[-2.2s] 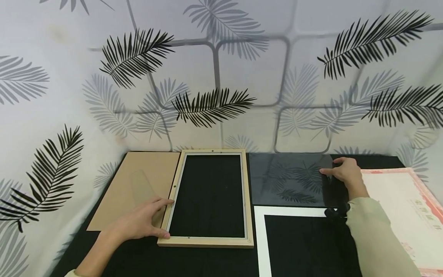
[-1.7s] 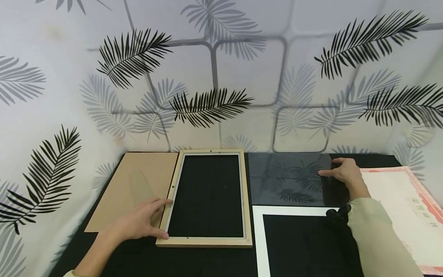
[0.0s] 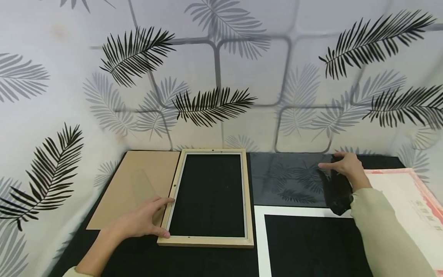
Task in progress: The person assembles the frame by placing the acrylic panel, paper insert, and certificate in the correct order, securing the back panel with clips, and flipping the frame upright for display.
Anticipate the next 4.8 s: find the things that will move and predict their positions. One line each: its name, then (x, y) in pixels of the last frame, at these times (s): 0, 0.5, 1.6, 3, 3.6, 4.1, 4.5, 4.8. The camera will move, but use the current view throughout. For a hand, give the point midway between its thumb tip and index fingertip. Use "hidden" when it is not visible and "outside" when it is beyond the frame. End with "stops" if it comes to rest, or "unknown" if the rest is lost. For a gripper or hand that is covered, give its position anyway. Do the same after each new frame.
clear acrylic panel: (298, 178) (298, 179) (299, 178) (301, 174) (305, 165) (309, 158) (300, 157) (282, 161)
right hand: (320, 158) (320, 159) (319, 158) (332, 150) (338, 143) (350, 139) (343, 138) (326, 139)

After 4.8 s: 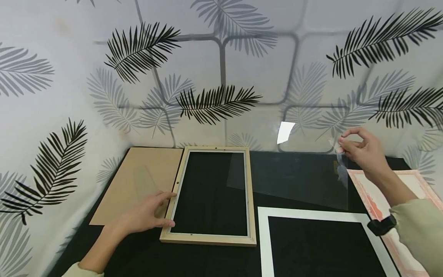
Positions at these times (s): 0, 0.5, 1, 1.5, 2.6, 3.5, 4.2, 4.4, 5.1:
clear acrylic panel: (286, 161) (254, 165) (237, 164) (225, 162) (215, 175) (216, 183) (215, 194) (216, 195) (226, 190)
left hand: (182, 203) (186, 183) (188, 181) (176, 168) (170, 151) (176, 151) (175, 158) (176, 165) (186, 175)
right hand: (331, 139) (300, 139) (284, 139) (277, 150) (269, 191) (264, 181) (258, 195) (259, 195) (263, 187)

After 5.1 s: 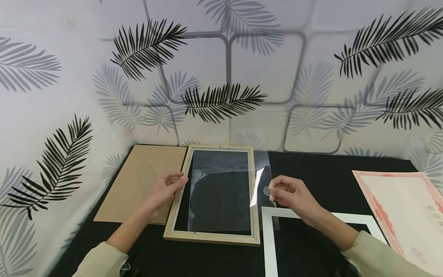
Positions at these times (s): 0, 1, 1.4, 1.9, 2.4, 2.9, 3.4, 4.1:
clear acrylic panel: (230, 189) (226, 188) (224, 189) (220, 189) stops
left hand: (190, 174) (196, 181) (194, 183) (192, 184) (190, 185) stops
right hand: (267, 187) (263, 191) (261, 187) (256, 188) (252, 193) stops

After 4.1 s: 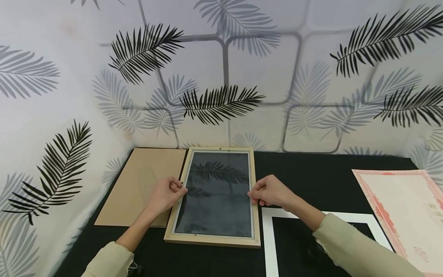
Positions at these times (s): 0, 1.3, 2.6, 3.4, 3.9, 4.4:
left hand: (188, 185) (187, 186) (188, 185) (191, 183) (191, 170) (192, 165)
right hand: (249, 192) (251, 192) (252, 186) (247, 174) stops

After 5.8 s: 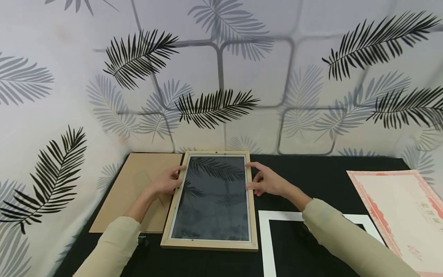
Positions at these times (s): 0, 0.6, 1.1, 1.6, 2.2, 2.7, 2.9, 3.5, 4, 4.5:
left hand: (188, 171) (189, 169) (188, 171) (189, 172) (190, 172) (188, 173) (187, 178) (185, 184) (183, 188) (183, 189)

